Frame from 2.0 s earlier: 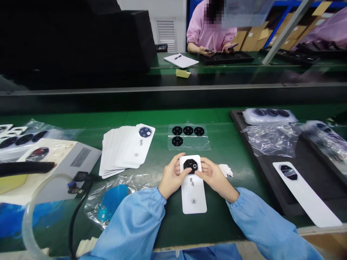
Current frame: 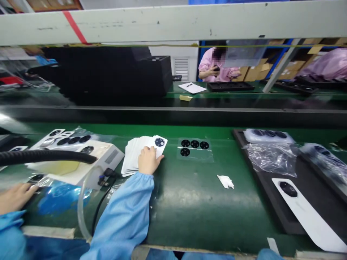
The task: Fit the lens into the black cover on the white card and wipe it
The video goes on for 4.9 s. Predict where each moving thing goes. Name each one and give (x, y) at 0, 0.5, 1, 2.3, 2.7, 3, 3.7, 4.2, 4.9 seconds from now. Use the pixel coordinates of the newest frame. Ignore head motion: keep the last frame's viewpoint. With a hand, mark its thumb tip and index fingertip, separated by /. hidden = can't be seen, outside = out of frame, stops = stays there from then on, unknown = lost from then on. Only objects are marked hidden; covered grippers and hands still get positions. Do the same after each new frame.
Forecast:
white phone back cover with black camera lens: (155, 151) (151, 150) (194, 207) (194, 210) stops
round blue protective film: (159, 142) (155, 138) (195, 186) (196, 188) stops
left hand: (163, 156)/(158, 151) (149, 143)/(146, 140) (190, 203)/(182, 180) (192, 180)/(192, 183) (189, 189)/(193, 191) (187, 207)/(193, 212) (193, 180)/(194, 181) stops

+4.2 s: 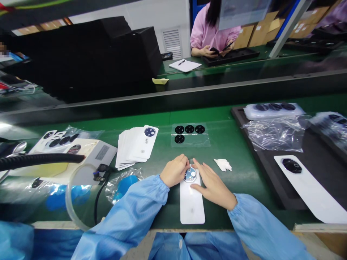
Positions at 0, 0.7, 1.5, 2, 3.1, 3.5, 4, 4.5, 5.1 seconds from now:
white phone back cover with black camera lens: (191, 195) (191, 195) (191, 193) (191, 193) (190, 195) (190, 194) (189, 194) (189, 194) outside
round blue protective film: (190, 175) (189, 175) (191, 175) (197, 191) (128, 188) (126, 187) hidden hidden hidden
left hand: (188, 165)/(189, 168) (188, 167)/(189, 168) (188, 167)/(188, 169) (189, 200)/(195, 204) (132, 189)/(134, 183) (122, 188)/(126, 184) (132, 190)/(135, 179) (180, 188)/(177, 172) outside/(72, 257)
right hand: (191, 186)/(191, 160) (198, 174)/(194, 160) (190, 202)/(191, 166) (192, 193)/(191, 164) (193, 196)/(192, 165) (194, 193)/(192, 165) (194, 193)/(192, 166) (194, 193)/(193, 167) (196, 186)/(198, 162)

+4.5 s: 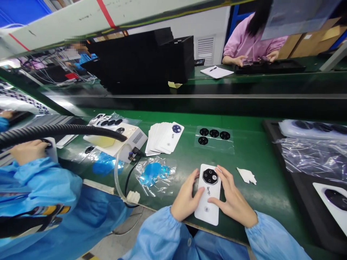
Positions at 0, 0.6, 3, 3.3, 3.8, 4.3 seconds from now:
white phone back cover with black camera lens: (208, 194) (127, 232) (214, 197) (245, 177) (229, 165) (229, 159)
small white wiping cloth: (247, 176) (247, 176) (247, 176) (241, 173) (288, 158) (234, 151)
left hand: (200, 186)/(199, 171) (115, 223)/(108, 214) (213, 177)/(196, 154) (243, 146)/(226, 127) (226, 137)/(211, 121) (219, 145)/(214, 125)
right hand: (212, 196)/(216, 170) (216, 189)/(222, 167) (333, 214)/(324, 203) (242, 178)/(240, 169) (278, 146)/(282, 138) (233, 147)/(228, 135)

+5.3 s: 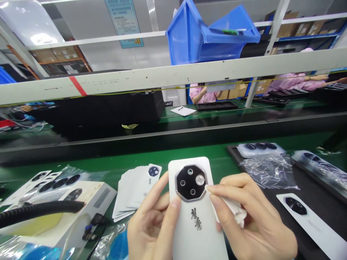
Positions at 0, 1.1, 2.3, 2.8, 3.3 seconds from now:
left hand: (187, 191)/(171, 173) (183, 196)/(167, 179) (185, 197)/(170, 178) (183, 198)/(169, 180) (183, 198)/(164, 177)
right hand: (216, 194)/(208, 193) (214, 203)/(204, 204) (210, 207)/(196, 200) (213, 206)/(194, 196) (225, 206)/(220, 214)

